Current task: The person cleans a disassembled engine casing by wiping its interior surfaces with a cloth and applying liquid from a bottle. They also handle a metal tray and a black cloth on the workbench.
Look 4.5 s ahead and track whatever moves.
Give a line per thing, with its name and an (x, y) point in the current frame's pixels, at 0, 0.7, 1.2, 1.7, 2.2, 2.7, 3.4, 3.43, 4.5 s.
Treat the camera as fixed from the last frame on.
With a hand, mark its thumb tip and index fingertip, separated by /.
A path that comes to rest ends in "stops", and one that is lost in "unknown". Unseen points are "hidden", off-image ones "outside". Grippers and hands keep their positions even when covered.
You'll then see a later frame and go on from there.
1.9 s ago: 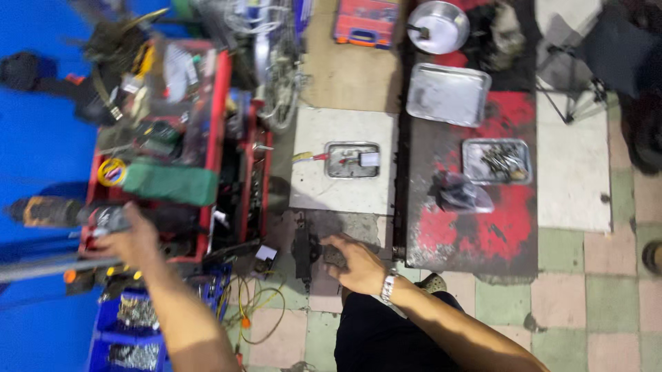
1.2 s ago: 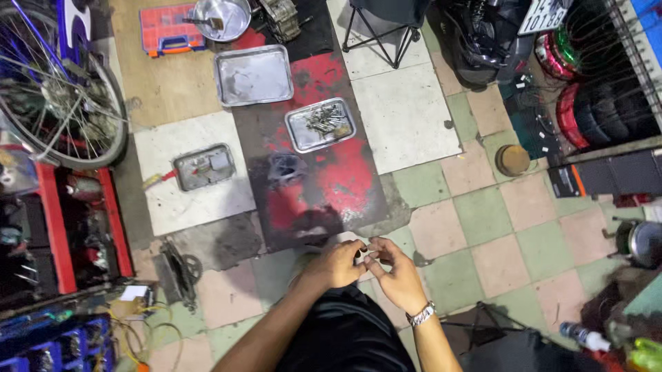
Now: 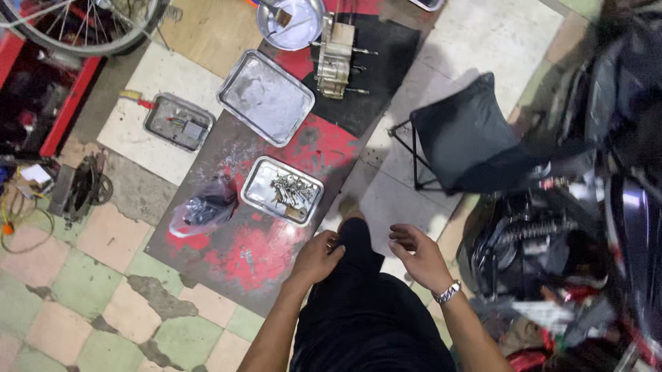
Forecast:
metal engine casing with long studs: (335, 58) (335, 58) (335, 58) (353, 30) (349, 39) (351, 46) (371, 49) (373, 49) (394, 53)
plain black cloth: (372, 77) (372, 77) (372, 77) (372, 77) (372, 77) (372, 77) (372, 77) (372, 77) (375, 63)
left hand: (343, 251)/(336, 240) (460, 160)/(452, 159) (404, 69)/(402, 72) (371, 98)/(377, 101) (364, 94)/(372, 94) (360, 93)/(367, 95) (370, 89)/(378, 95) (370, 90)/(378, 96) (371, 106)/(372, 109)
right hand: (391, 244)/(393, 228) (524, 92)/(515, 78) outside (385, 12)/(384, 16) (375, 14)/(380, 21) (370, 22)/(373, 27) (387, 16)/(390, 19) (388, 16)/(391, 19) (425, 33)/(422, 33)

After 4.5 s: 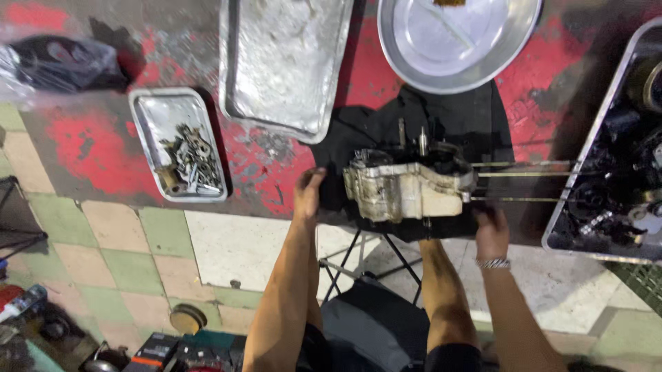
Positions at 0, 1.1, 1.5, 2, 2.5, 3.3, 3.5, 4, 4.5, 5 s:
plain black cloth: (414, 134) (456, 149) stops
large empty metal tray: (281, 62) outside outside outside stops
small metal tray of bolts: (178, 145) (178, 145) (178, 145) (178, 145) (268, 135) outside outside outside outside outside
clear plastic bag with dark bottle: (60, 67) (60, 67) (60, 67) (60, 67) (60, 67) (60, 67) (60, 67) (60, 67) (60, 67) (161, 61)
left hand: (321, 168)/(321, 164) (588, 267)/(577, 261) (585, 250)/(576, 249) (386, 283)/(383, 272) (234, 188)/(229, 178) (266, 46)/(261, 28) outside outside outside (156, 80)/(99, 67)
right hand: (480, 212)/(481, 203) (640, 299)/(638, 282) outside (520, 249)/(502, 254) (298, 176)/(303, 164) outside outside outside outside outside

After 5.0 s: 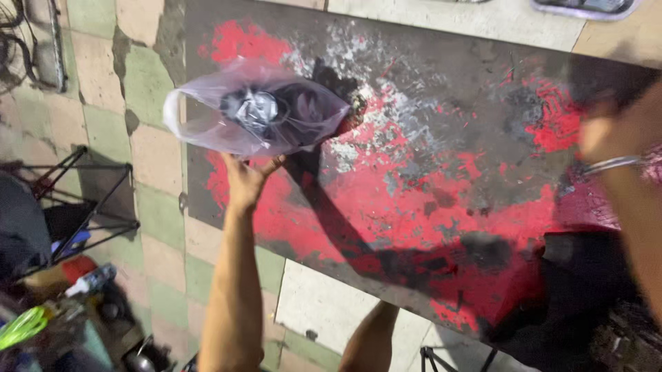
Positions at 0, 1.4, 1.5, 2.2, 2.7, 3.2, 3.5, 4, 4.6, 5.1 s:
metal engine casing with long studs: (633, 336) (633, 336) (633, 336) outside outside (431, 296) (294, 208) (230, 193) (186, 222) (186, 222)
plain black cloth: (584, 295) (659, 316) outside outside outside (467, 218) (325, 170) (273, 184) (254, 172) (254, 172)
clear plastic bag with dark bottle: (259, 109) outside stops
left hand: (276, 155)/(224, 133) (530, 278)/(494, 255) (546, 284)/(508, 259) (610, 313)/(556, 286) (519, 322)/(492, 300) (352, 270)/(371, 251) (260, 230)/(285, 207) (230, 227)/(249, 213) (310, 364)/(313, 358) outside
right hand: (551, 127)/(629, 78) outside outside outside outside/(656, 338) (509, 232)/(485, 225) (361, 121)/(353, 124) (297, 87)/(302, 97) outside outside

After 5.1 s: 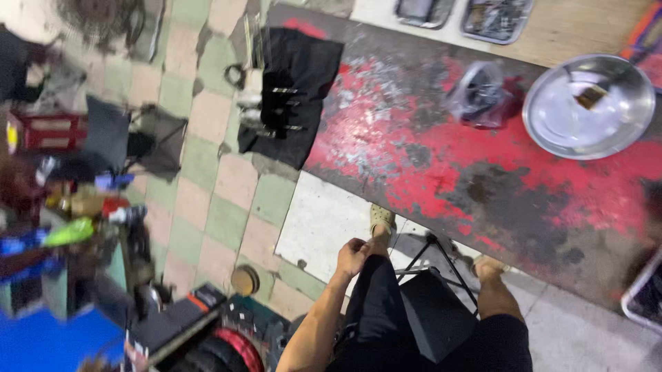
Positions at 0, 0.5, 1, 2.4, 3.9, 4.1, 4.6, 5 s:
black printed T-shirt: hidden outside outside outside (388, 228) (382, 177) (389, 180) (390, 152)
left hand: (363, 247)/(360, 247) (410, 269)/(408, 264) (549, 369)/(544, 358) outside (294, 204)/(284, 207) (245, 159)/(232, 158) (286, 245)/(293, 236) (346, 197)/(338, 192)
right hand: (436, 242)/(440, 234) outside outside outside (519, 194)/(510, 183) (510, 127)/(505, 129) (512, 193)/(506, 191) (452, 172)/(457, 157)

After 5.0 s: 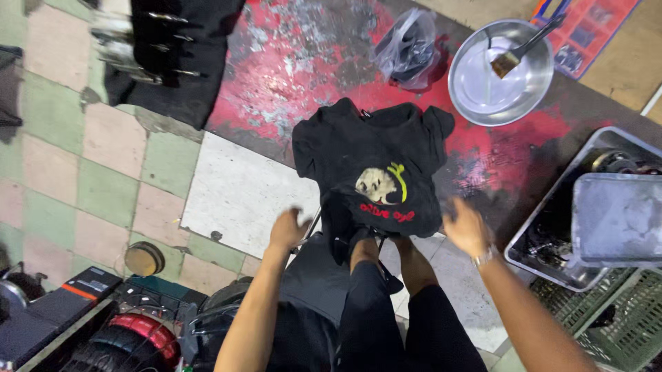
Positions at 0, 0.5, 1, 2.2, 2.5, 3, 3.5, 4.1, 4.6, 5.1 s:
clear plastic bag with dark bottle: (409, 50) (409, 50) (409, 50) (409, 50) (409, 50) (405, 34) outside outside stops
black printed T-shirt: (372, 170) (375, 162) (321, 170) (357, 123) (342, 133) (332, 132) (332, 132) (336, 137) (342, 126) (336, 130)
left hand: (311, 217)/(300, 207) (337, 134)/(329, 122) (232, 204)/(226, 189) (413, 218)/(413, 213) (369, 175)/(361, 170) (396, 74)/(392, 33) (308, 12)/outside (285, 62)/(272, 55) (367, 85)/(365, 79) (358, 102)/(362, 110)
right hand: (445, 212)/(452, 194) (414, 149)/(411, 130) (368, 119)/(363, 109) (449, 177)/(454, 164) (419, 114)/(446, 91) (397, 79)/(427, 57) (312, 6)/outside (359, 82)/(373, 68) (379, 93)/(391, 81) (394, 130)/(395, 131)

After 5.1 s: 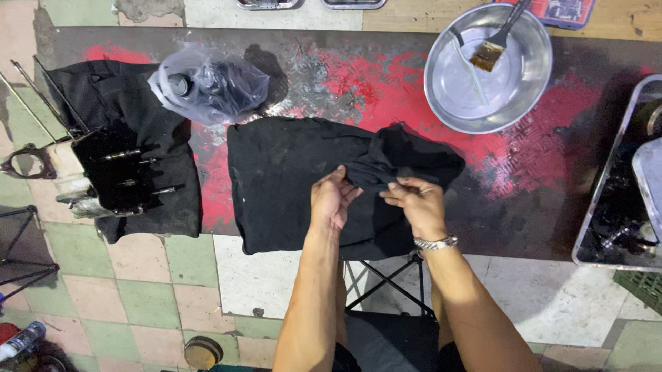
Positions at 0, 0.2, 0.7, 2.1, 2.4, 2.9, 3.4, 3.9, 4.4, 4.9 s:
black printed T-shirt: (331, 184) (330, 182) (328, 177) (316, 170) (311, 167) (340, 171) (363, 167) (358, 166) (366, 166) (356, 177)
round metal basin with brushes: (487, 68) (487, 68) (487, 68) (482, 79) (501, 103) stops
left hand: (341, 166)/(349, 168) (349, 169)/(361, 165) (396, 195)/(385, 170) (423, 112)/(409, 109) (403, 196)/(394, 191) (436, 242)/(431, 235) (278, 181)/(249, 180) (233, 135)/(217, 134) (273, 236)/(267, 231) (244, 242)/(241, 235)
right hand: (393, 183)/(395, 180) (404, 177)/(398, 175) (414, 171)/(409, 171) (496, 108)/(488, 111) (446, 153)/(442, 157) (457, 135)/(463, 137) (442, 203)/(479, 191) (448, 213)/(474, 215) (438, 246)/(445, 240) (293, 175)/(302, 153)

